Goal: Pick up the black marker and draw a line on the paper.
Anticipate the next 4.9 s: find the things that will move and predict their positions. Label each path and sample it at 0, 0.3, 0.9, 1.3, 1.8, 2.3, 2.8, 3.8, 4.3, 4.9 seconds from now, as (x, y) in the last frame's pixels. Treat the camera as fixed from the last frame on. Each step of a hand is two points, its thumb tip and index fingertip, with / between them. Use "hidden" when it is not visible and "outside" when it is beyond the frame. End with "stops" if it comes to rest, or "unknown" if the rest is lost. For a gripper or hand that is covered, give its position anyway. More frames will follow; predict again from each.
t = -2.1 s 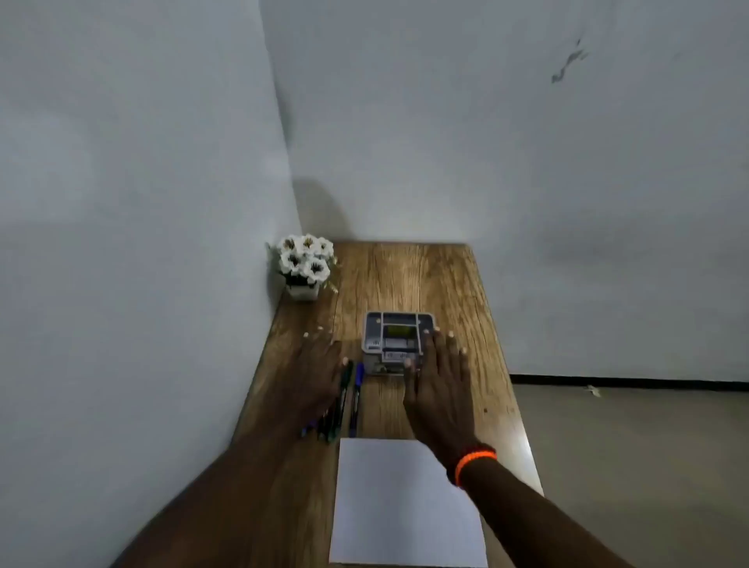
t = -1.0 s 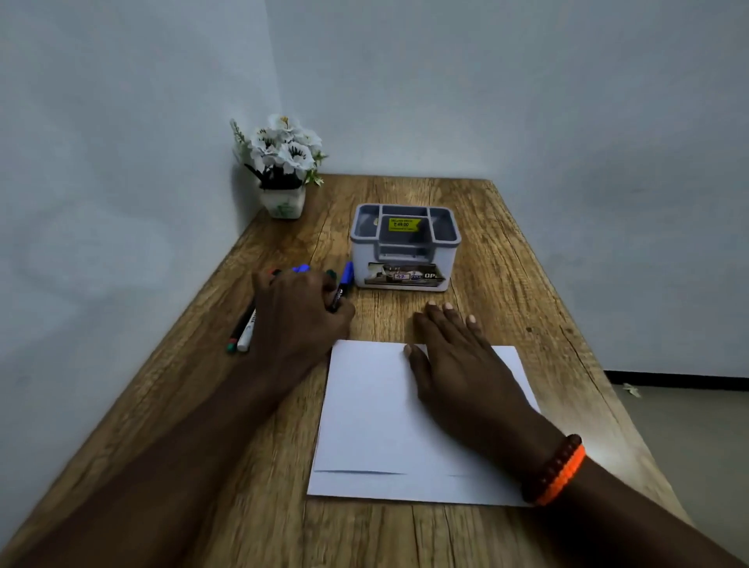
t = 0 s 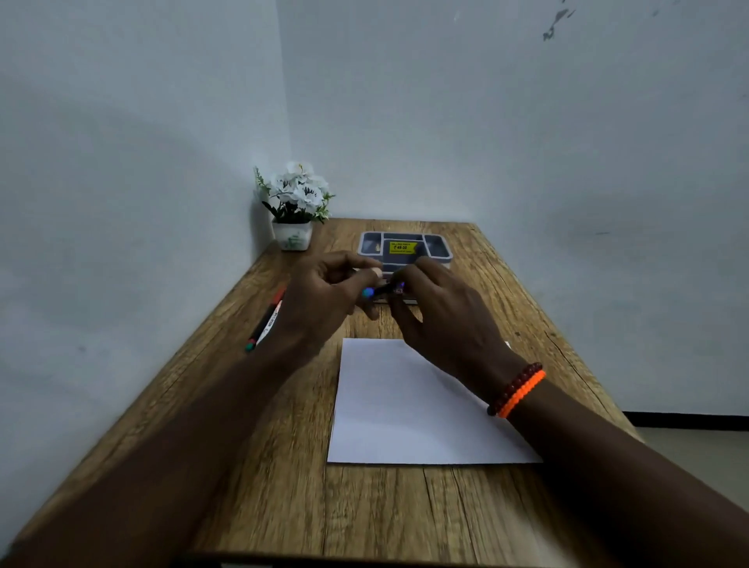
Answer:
black marker with blue end: (384, 289) (453, 278) (440, 277) (452, 269) (398, 303) (392, 310) stops
blue marker cap: (399, 285) (404, 295) (390, 298) (346, 287) (311, 297) (319, 319) (320, 319) (324, 319) stops
left hand: (375, 269)/(378, 269) (394, 291)/(400, 275) (407, 293)/(388, 324) (390, 308)/(352, 314) (333, 334)/(327, 318) (348, 365)/(330, 343) (348, 368)/(332, 343) (348, 370)/(336, 342) (350, 374)/(342, 347) (349, 374)/(343, 347)
right hand: (393, 293)/(397, 283) (413, 280)/(412, 291) (414, 284)/(408, 301) (432, 270)/(424, 278) (374, 299)/(364, 310) (364, 322)/(370, 330) (356, 323)/(365, 327) (353, 325)/(364, 322) (352, 325)/(367, 320) (353, 324)/(372, 312)

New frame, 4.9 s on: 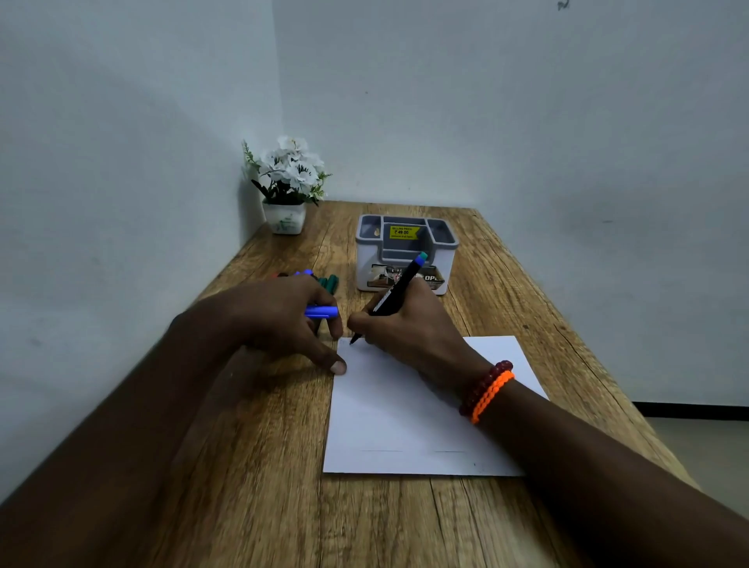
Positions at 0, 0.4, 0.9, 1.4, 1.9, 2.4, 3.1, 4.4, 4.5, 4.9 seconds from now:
black marker with blue end: (391, 296) (393, 296) (394, 295) (397, 294) (397, 292) (400, 293) (404, 293) (413, 301) stops
right hand: (350, 316)/(370, 302) (352, 314)/(368, 310) (353, 312)/(373, 300) (354, 310)/(378, 298) (357, 308)/(382, 297) (360, 307)/(381, 297) (363, 308)/(385, 303) (367, 316)/(385, 300) stops

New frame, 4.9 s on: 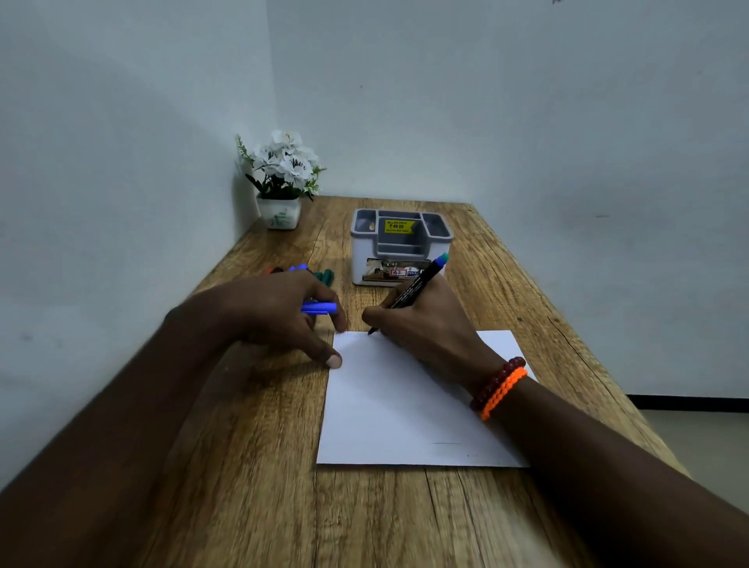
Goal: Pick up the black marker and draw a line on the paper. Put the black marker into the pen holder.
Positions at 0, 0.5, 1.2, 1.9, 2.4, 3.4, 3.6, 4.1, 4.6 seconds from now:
black marker with blue end: (410, 294) (411, 292) (415, 290) (433, 286) (440, 262) (405, 282) (407, 283) (370, 288) (375, 290)
blue marker cap: (318, 308) (319, 309) (319, 308) (319, 308) (330, 283) (351, 288) (352, 290) (334, 283) (370, 239)
left hand: (342, 360)/(345, 329) (342, 362)/(345, 331) (343, 362)/(344, 332) (345, 361)/(345, 330) (361, 315)/(322, 301) (364, 304)/(356, 313) (361, 304)/(362, 313) (341, 299)/(328, 304) (338, 274)/(331, 270)
right hand: (364, 309)/(378, 297) (365, 307)/(381, 288) (371, 306)/(382, 291) (390, 301)/(392, 295) (402, 261)/(397, 267) (372, 287)/(371, 282) (372, 291)/(369, 285) (380, 289)/(383, 289) (375, 303)/(375, 239)

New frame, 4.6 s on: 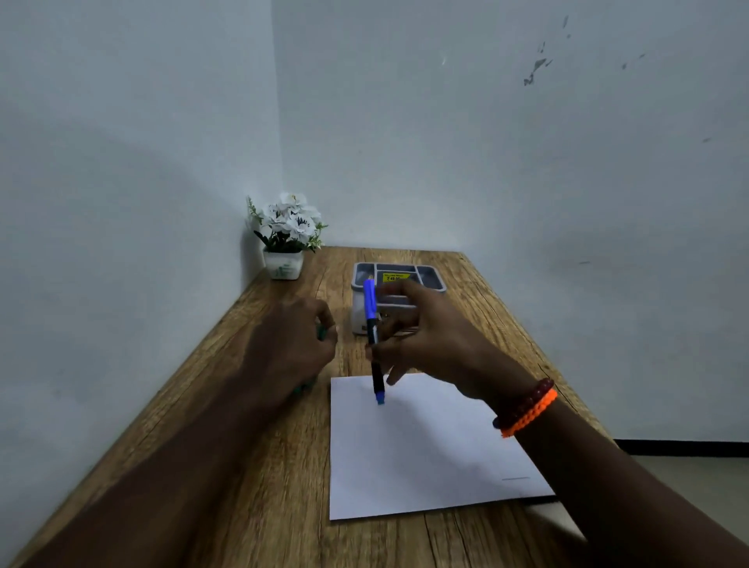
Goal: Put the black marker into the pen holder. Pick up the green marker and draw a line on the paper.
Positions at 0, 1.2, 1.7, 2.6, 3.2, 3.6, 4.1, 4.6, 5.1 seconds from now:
black marker with blue end: (374, 343) (361, 263) (370, 270) stops
blue marker cap: (370, 299) (361, 237) (372, 251) stops
black marker with green end: (324, 347) (324, 347) (324, 347) (339, 336) (408, 342) (399, 332) (427, 359) (427, 317) (427, 338)
green marker cap: (329, 328) (329, 328) (329, 328) (351, 297) (382, 301) (372, 311) (358, 336) (344, 361) (345, 360)
left hand: (339, 325)/(333, 321) (337, 322)/(328, 318) (338, 331)/(325, 320) (350, 302)/(344, 315) (369, 297)/(376, 303) (369, 297)/(377, 304) (333, 289)/(353, 305) (374, 394)/(361, 379) (374, 395)/(364, 380)
right hand: (375, 354)/(374, 294) (355, 253)/(359, 225) (379, 273)/(383, 262) (384, 324)/(385, 331) (394, 308)/(376, 324) (388, 312)/(374, 327) (405, 325)/(402, 317) (399, 320)/(397, 320) (397, 349)/(400, 356)

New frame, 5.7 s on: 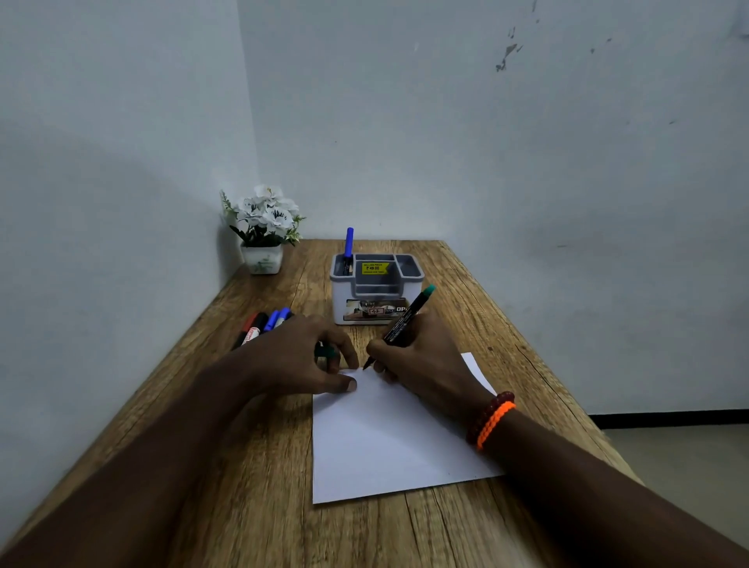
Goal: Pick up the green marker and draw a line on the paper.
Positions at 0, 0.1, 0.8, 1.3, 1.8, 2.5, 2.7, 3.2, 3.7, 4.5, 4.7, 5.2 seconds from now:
black marker with green end: (400, 327) (399, 328) (401, 326) (403, 324) (405, 324) (407, 324) (409, 323) (410, 323) (412, 324) (416, 322) stops
left hand: (356, 380)/(358, 363) (356, 380)/(358, 362) (364, 384)/(361, 363) (367, 389)/(360, 363) stops
right hand: (375, 344)/(376, 342) (373, 345)/(374, 342) (374, 344)/(378, 344) (374, 343)/(378, 348) (373, 342)/(379, 346) (374, 340)/(380, 340) (376, 339)/(380, 344) (380, 339)/(386, 349) (379, 340)/(387, 349) (382, 335)/(387, 337) (384, 336)/(392, 345) (389, 334)/(398, 346)

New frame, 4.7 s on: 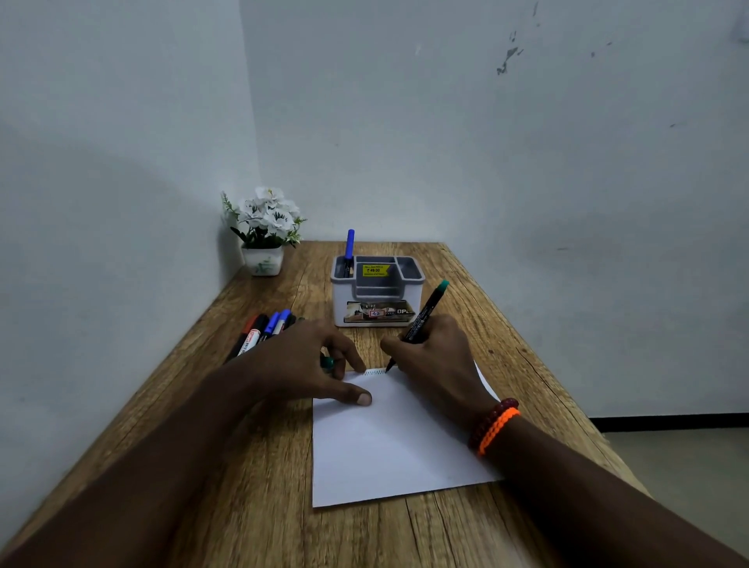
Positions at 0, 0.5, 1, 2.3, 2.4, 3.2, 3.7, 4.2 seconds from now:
black marker with green end: (418, 326) (422, 324) (424, 325) (431, 324) (431, 323) (444, 306) stops
green marker cap: (328, 363) (328, 362) (329, 362) (328, 363) (328, 363) (331, 347) (340, 311) (362, 313)
left hand: (371, 391)/(366, 365) (370, 392)/(366, 366) (370, 390)/(365, 365) (369, 391)/(365, 365) (369, 391)/(366, 366) (369, 369)/(364, 345) (351, 290)/(362, 303) (358, 310)/(363, 306)
right hand: (385, 338)/(392, 348) (389, 336)/(398, 348) (390, 336)/(398, 346) (398, 336)/(407, 350) (400, 336)/(411, 352) (408, 307)/(410, 329) (417, 302)/(404, 311) (418, 300)/(404, 304)

